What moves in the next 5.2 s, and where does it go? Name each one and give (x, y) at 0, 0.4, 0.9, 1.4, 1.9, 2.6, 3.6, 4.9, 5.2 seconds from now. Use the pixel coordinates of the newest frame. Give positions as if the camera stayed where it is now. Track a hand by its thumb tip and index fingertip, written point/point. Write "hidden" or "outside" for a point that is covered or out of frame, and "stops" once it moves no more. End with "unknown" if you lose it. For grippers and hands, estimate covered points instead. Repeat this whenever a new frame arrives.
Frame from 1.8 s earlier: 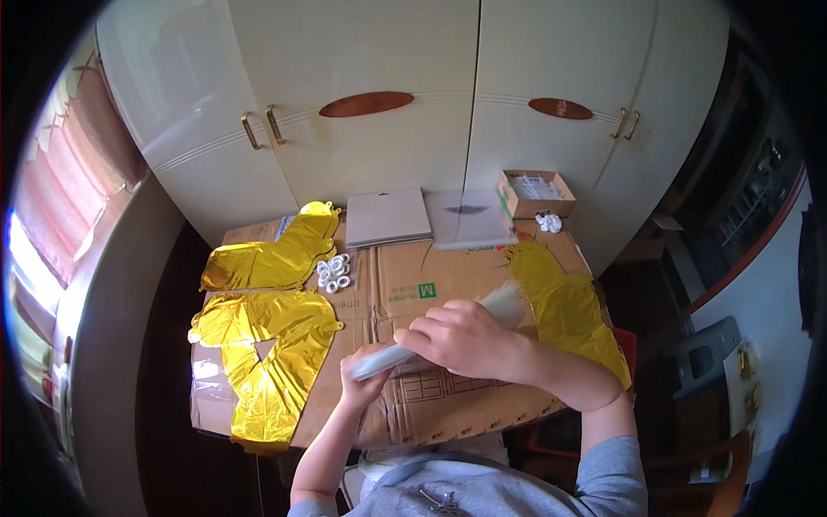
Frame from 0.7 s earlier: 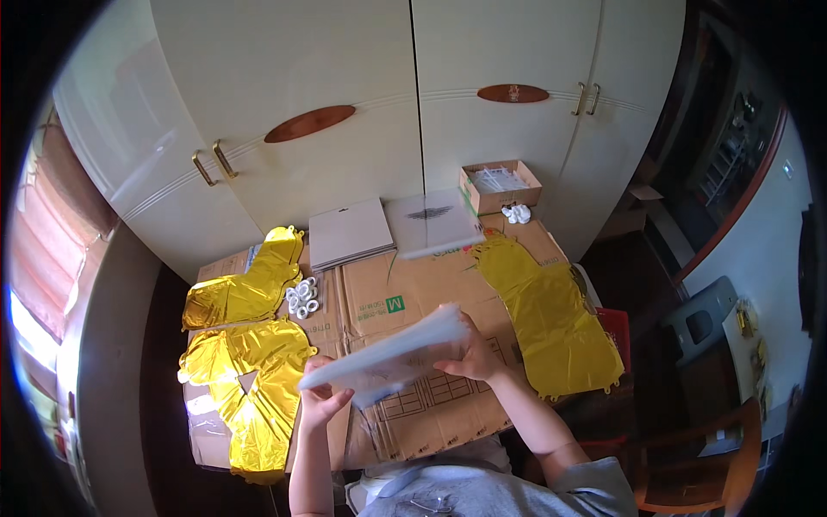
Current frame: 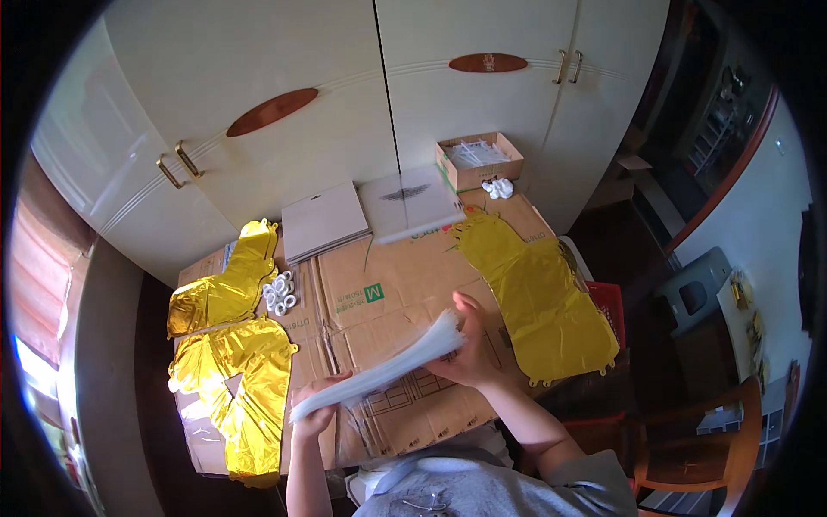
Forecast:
stack of clear plastic bags with printed text: (381, 372) (386, 374) (386, 373) (384, 373) (378, 336) (396, 348) (388, 357) (396, 357) (396, 356)
left hand: (340, 395)/(340, 389) (334, 397)/(336, 386) (333, 396)/(336, 388) (335, 394)/(337, 388) (340, 374)/(342, 371) (353, 383)/(353, 377) (360, 389)/(357, 383) stops
right hand: (425, 351)/(456, 303) (435, 365)/(458, 339) (436, 371)/(460, 348) (440, 365)/(463, 339) (431, 338)/(432, 305) (454, 343)/(451, 336) (447, 354)/(447, 335) (457, 362)/(485, 346) (456, 366)/(492, 329)

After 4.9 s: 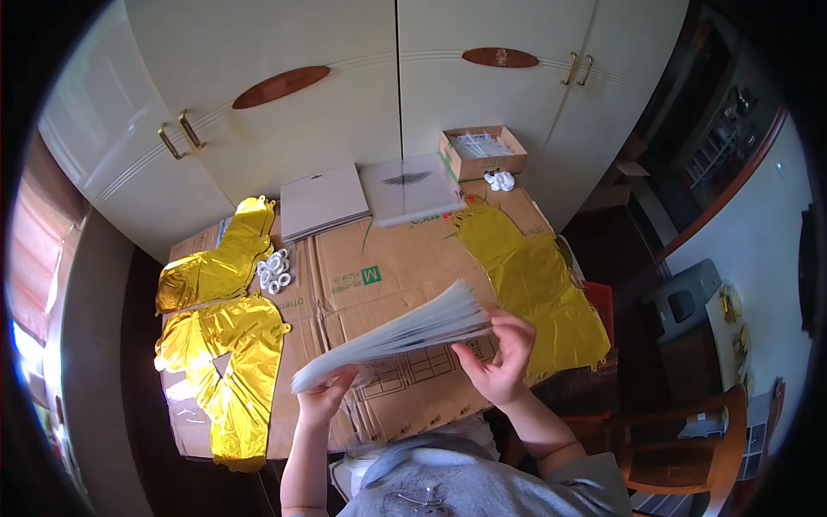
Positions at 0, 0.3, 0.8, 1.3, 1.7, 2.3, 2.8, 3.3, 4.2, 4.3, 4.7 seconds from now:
stack of clear plastic bags with printed text: (394, 339) (395, 338) (397, 336) (398, 337) (398, 335) (396, 338) (395, 360) (374, 318) (371, 320) (374, 323) (372, 331)
left hand: (353, 374)/(350, 366) (351, 374)/(348, 366) (348, 372)/(345, 364) (345, 372)/(340, 361) (348, 373)/(341, 363) (349, 376)/(341, 365) (351, 381)/(345, 369) (339, 366)/(335, 352) (361, 364)/(354, 350) (361, 364)/(353, 349) (357, 369)/(359, 354)
right hand: (457, 345)/(488, 329) (455, 349)/(494, 314) (464, 346)/(486, 322) (464, 350)/(489, 338) (459, 355)/(489, 329) (454, 352)/(479, 327) (435, 359)/(440, 301) (407, 308)/(402, 279) (443, 297)/(427, 282) (445, 290)/(430, 276) (450, 268)/(430, 265)

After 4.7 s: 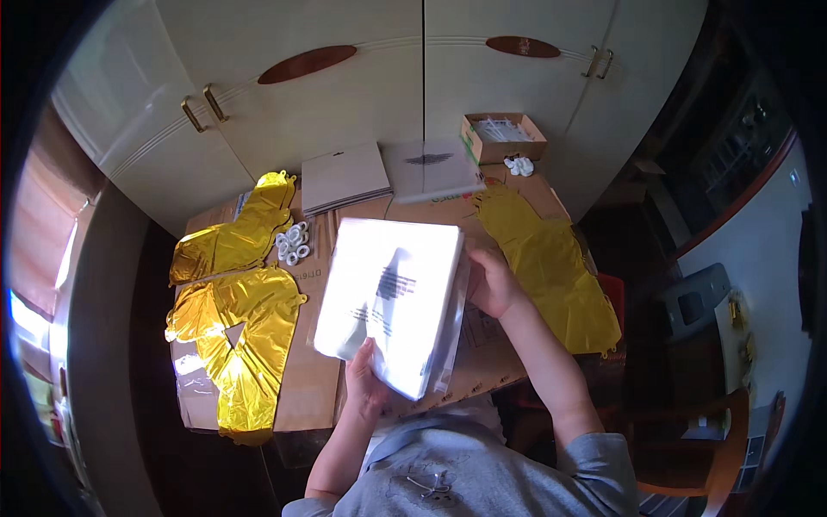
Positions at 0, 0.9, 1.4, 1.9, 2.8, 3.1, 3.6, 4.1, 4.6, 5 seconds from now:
stack of clear plastic bags with printed text: (390, 302) (377, 291) (386, 302) (393, 300) stops
single clear plastic bag with printed text: hidden hidden hidden hidden hidden hidden (382, 415) (384, 354) (384, 344) (389, 336)
left hand: (372, 341)/(375, 328) (358, 339)/(352, 319) (376, 338)/(368, 324) (374, 351)/(371, 334) (357, 356)/(317, 331) (363, 355)/(365, 341) (341, 404)/(351, 401) (330, 326)/(330, 316) (327, 332)/(325, 336) (330, 332)/(330, 337)
right hand: (471, 243)/(451, 239) (474, 267)/(478, 234) (409, 357)/(405, 322) (417, 342)/(414, 323) (417, 346)/(413, 326) (400, 373)/(398, 347) (443, 351)/(434, 291) (450, 327)/(450, 329) (448, 329)/(440, 324) (443, 330)/(444, 332)

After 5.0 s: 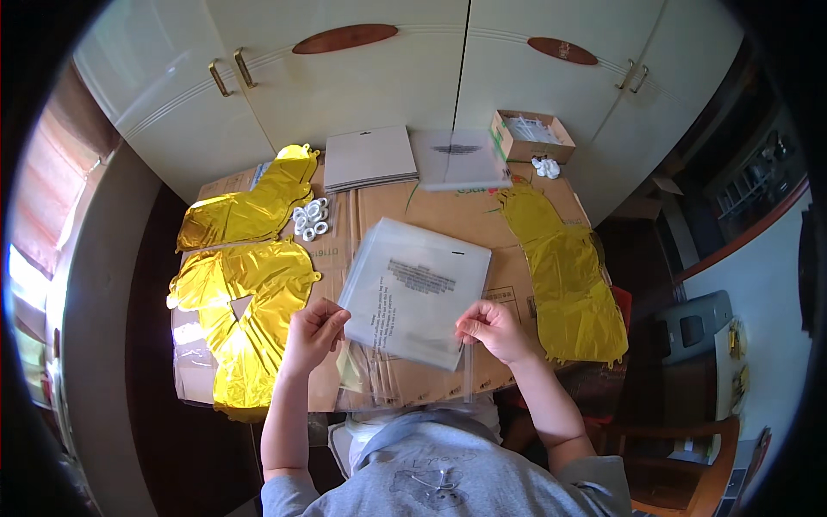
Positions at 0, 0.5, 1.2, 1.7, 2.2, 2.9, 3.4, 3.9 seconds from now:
stack of clear plastic bags with printed text: (416, 291) (416, 291) (416, 291) (416, 291) (417, 292) (414, 293) (407, 303) (398, 311)
single clear plastic bag with printed text: (406, 323) (414, 314) (438, 297) hidden hidden hidden hidden hidden
left hand: (345, 314)/(344, 318) (353, 308)/(347, 310) (351, 304)/(339, 277) (359, 272)/(358, 240) (371, 278)/(358, 247) (376, 282)/(358, 249) (420, 325)/(413, 307) (390, 347)/(389, 328)
right hand: (461, 322)/(461, 325) (463, 322)/(462, 310) (476, 307)/(475, 306) (525, 297)/(523, 280) (462, 323)/(478, 290) (470, 305)/(482, 271) (464, 297)/(478, 267) (433, 330)/(445, 291)

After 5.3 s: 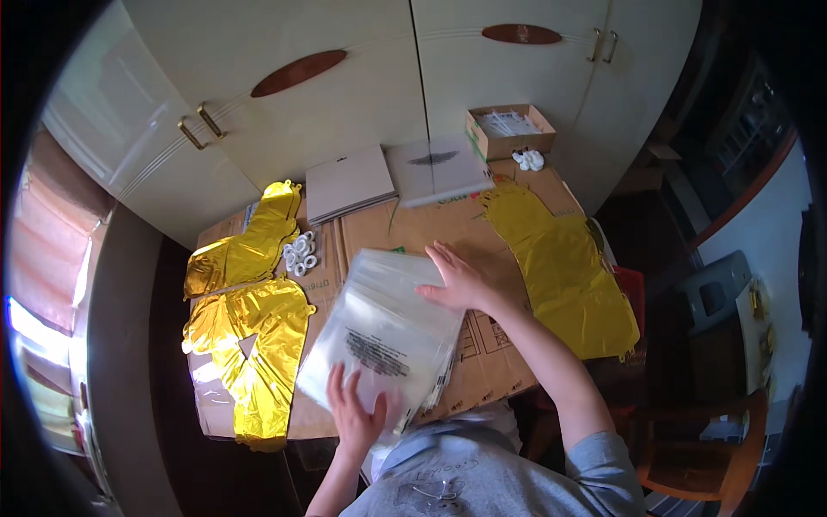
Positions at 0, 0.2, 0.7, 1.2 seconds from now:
left hand: (379, 397)/(354, 374) (353, 433)/(329, 413) (374, 419)/(363, 390) (378, 419)/(360, 389)
right hand: (419, 289)/(433, 247) (415, 290)/(429, 245) (414, 303)/(432, 259) (419, 306)/(421, 278)

